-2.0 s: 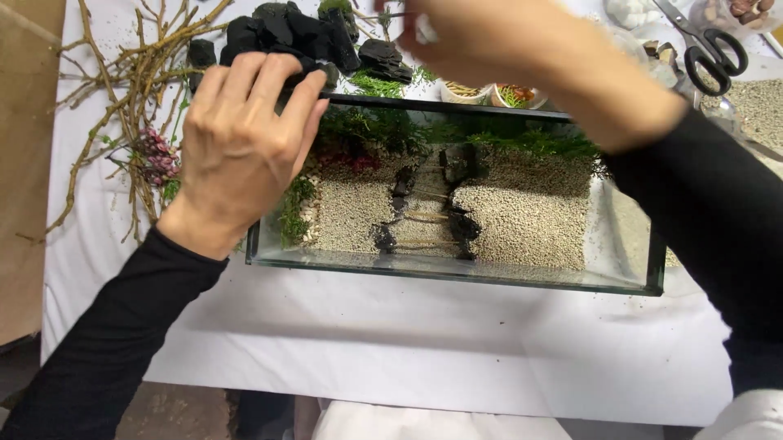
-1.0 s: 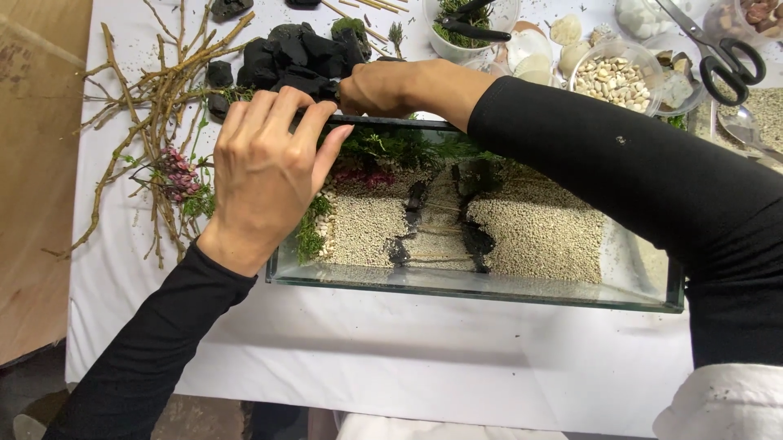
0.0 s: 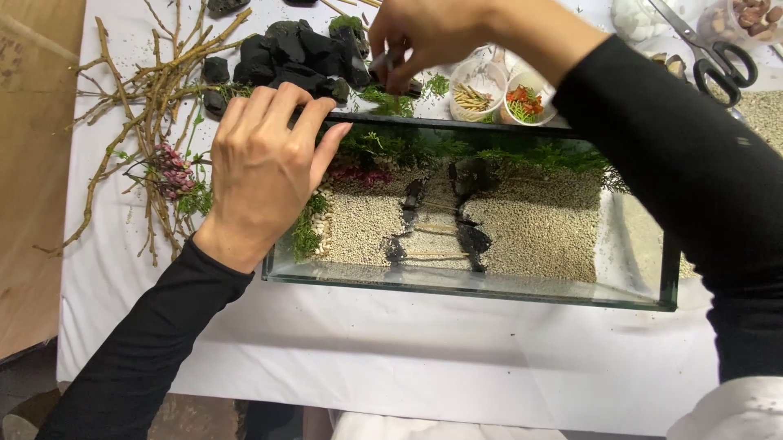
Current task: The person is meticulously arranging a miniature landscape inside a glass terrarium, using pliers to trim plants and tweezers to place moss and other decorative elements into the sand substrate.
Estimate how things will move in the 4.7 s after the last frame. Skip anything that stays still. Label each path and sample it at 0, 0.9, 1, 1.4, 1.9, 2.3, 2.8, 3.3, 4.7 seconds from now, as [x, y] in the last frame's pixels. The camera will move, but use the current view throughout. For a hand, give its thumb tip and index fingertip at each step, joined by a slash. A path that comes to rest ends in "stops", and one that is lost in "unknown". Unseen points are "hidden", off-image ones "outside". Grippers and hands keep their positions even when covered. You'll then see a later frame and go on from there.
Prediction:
metal tweezers: [382, 61] [445, 153] [448, 156] [452, 142] [474, 178] [467, 179] [468, 183] [465, 182] hidden
small pink flower sprig: hidden [420, 201] [421, 202] [419, 190] [417, 177] [412, 174] [412, 175] [415, 175] [399, 177]
left hand: [345, 122]/[324, 105] [437, 203]/[402, 156] [432, 197]/[401, 168] [413, 174]/[404, 172] [414, 174]/[393, 171] [410, 172]/[390, 171] [405, 169]/[388, 172] [410, 174]/[394, 168] [350, 176]/[368, 174]
right hand: [391, 87]/[387, 76] [428, 195]/[420, 186] [427, 194]/[420, 188] [441, 175]/[421, 156] [469, 190]/[463, 170] [458, 189]/[453, 173] [453, 188]/[445, 173] [454, 183]/[444, 174] [434, 185]/[448, 194]

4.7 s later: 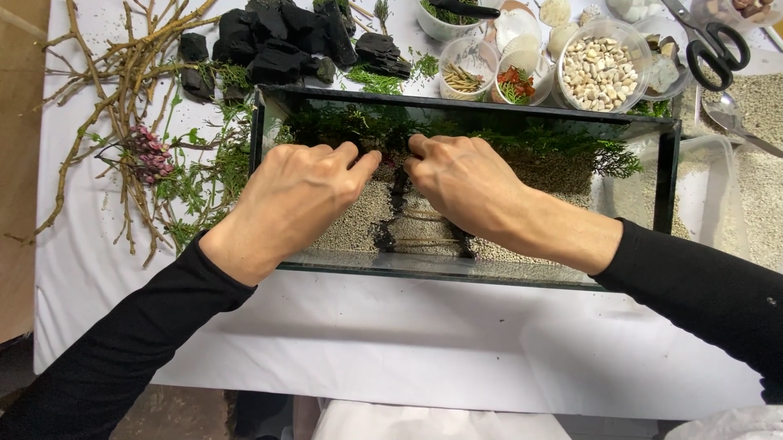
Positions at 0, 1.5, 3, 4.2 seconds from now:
left hand: [337, 158]/[356, 156] [338, 179]/[372, 164] [339, 181]/[370, 170] [341, 178]/[366, 168]
right hand: [424, 168]/[439, 178] [432, 172]/[414, 177] [427, 179]/[414, 179] [424, 180]/[432, 187]

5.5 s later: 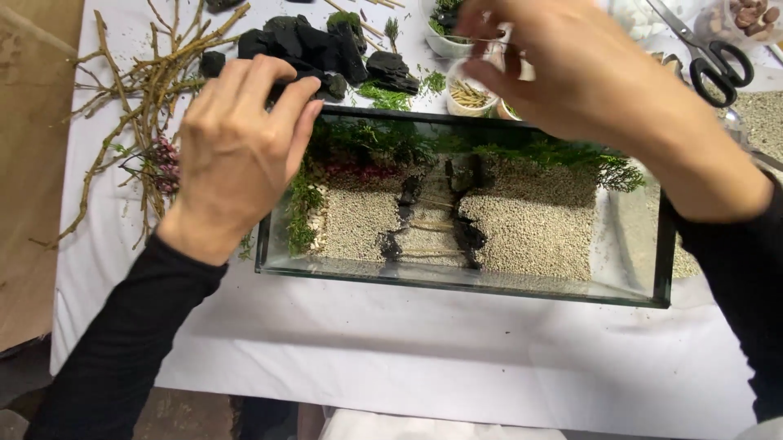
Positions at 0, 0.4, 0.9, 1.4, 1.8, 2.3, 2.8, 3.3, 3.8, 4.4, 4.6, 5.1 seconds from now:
metal tweezers: hidden hidden hidden hidden hidden hidden [396, 20] hidden hidden [598, 200] [592, 215] [590, 212]
left hand: [316, 99]/[307, 84] [314, 107]/[311, 96] [320, 105]/[313, 100] [317, 105]/[313, 99] [318, 103]/[313, 100] [318, 104]/[314, 101] [319, 105]/[315, 100] [319, 106]/[315, 101] [322, 98]/[302, 83] [137, 169]/[138, 142] [130, 176]/[148, 145] [126, 158]/[124, 150]
right hand: [470, 72]/[473, 35] [358, 112]/[337, 122] [343, 108]/[361, 121] [370, 118]/[366, 132] [397, 86]/[366, 95] [388, 112]/[384, 122] [398, 48]/[397, 57] [406, 113]/[406, 120] unknown

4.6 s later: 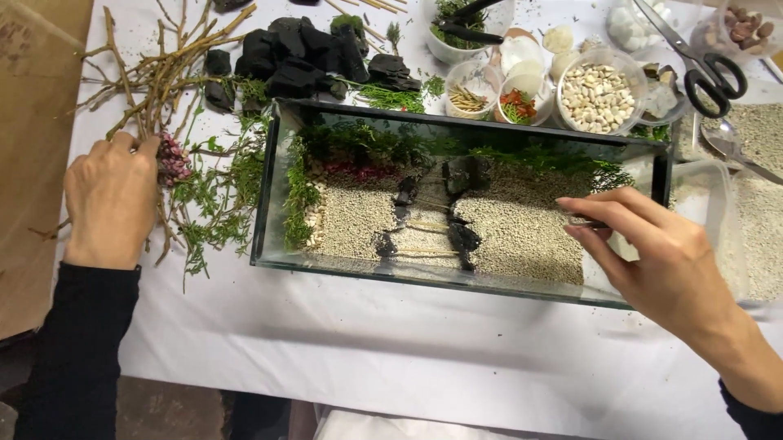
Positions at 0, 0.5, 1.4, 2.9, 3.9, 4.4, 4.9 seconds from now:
metal tweezers: [587, 221] [587, 218] [508, 8] hidden hidden hidden hidden
pink flower bunch: [170, 160] [167, 157] [416, 25] [434, 51] [431, 56] [421, 55] [430, 54]
black cutting pliers: [466, 24] [466, 24] [466, 24] [466, 24] [466, 24] [454, 24] outside
left hand: [133, 171]/[153, 141] [130, 153]/[129, 145] outside [374, 34]/[382, 32] [373, 29]/[382, 33] [371, 29]/[382, 27] [385, 33]/[384, 30]
right hand: [570, 231]/[563, 204] [570, 222]/[564, 197] [472, 22]/[482, 19] [548, 18]/[538, 24] [461, 31]/[475, 16] [470, 37]/[491, 31] [503, 4]/[505, 42]

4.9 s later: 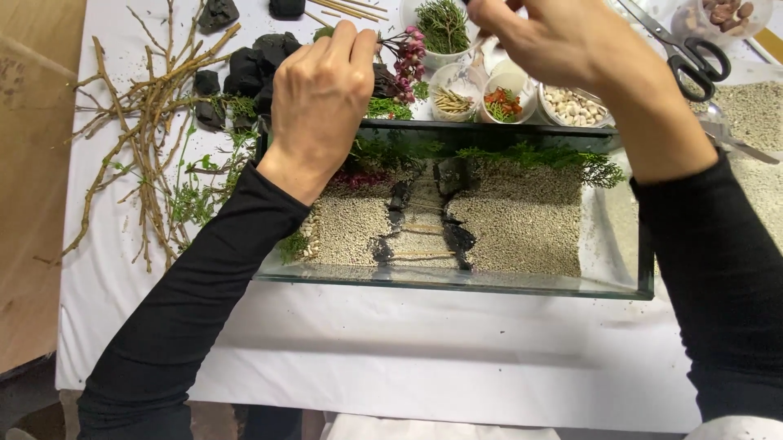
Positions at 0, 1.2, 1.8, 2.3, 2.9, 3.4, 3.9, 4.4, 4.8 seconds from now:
pink flower bunch: [407, 61] [408, 39] [420, 31] [422, 32] [419, 35] [417, 42] [414, 35] [412, 39] [409, 39]
black cutting pliers: [472, 5] [469, 19] [436, 65] [432, 64] [428, 69] [429, 68] [424, 61] [425, 63] [419, 65]
left hand: [364, 43]/[363, 39] [364, 40]/[359, 34] [370, 36]/[363, 44] [372, 41]/[364, 46] [389, 41]/[375, 32] [383, 37]/[374, 46] [381, 39]/[373, 35] stops
right hand: [475, 7]/[482, 43] [417, 53]/[417, 29] [409, 89]/[415, 54] [403, 83]/[405, 51] [422, 80]/[416, 53] [436, 74]/[422, 71] [423, 74]/[411, 53] stops

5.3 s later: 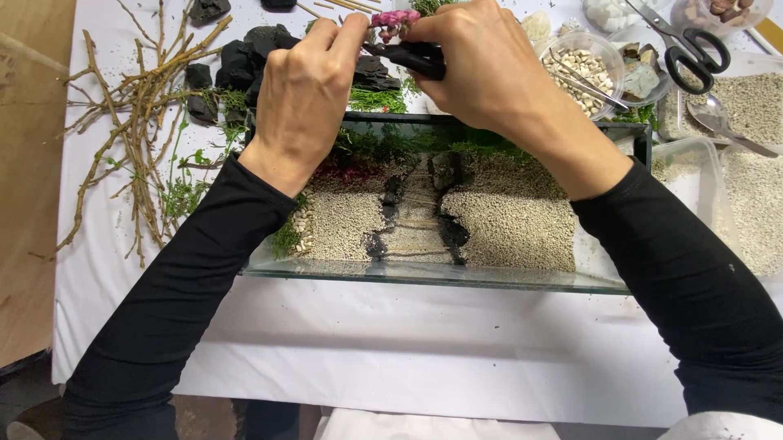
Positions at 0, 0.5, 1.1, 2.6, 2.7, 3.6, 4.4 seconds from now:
pink flower bunch: [390, 27] [370, 53] [253, 65] [196, 187] stops
branched pink flower sprig: hidden [395, 31] [414, 38] [407, 24] [403, 25] [397, 15] [392, 28]
black cutting pliers: [412, 56] [468, 9] [450, 16] hidden [464, 11] [424, 41] [422, 43]
left hand: [353, 32]/[356, 23] [352, 36]/[357, 30] [232, 13]/[243, 6] [366, 31]/[355, 35] [363, 27]/[350, 37] stops
right hand: [419, 67]/[407, 45] [391, 34]/[429, 13] [405, 31]/[416, 4] unknown

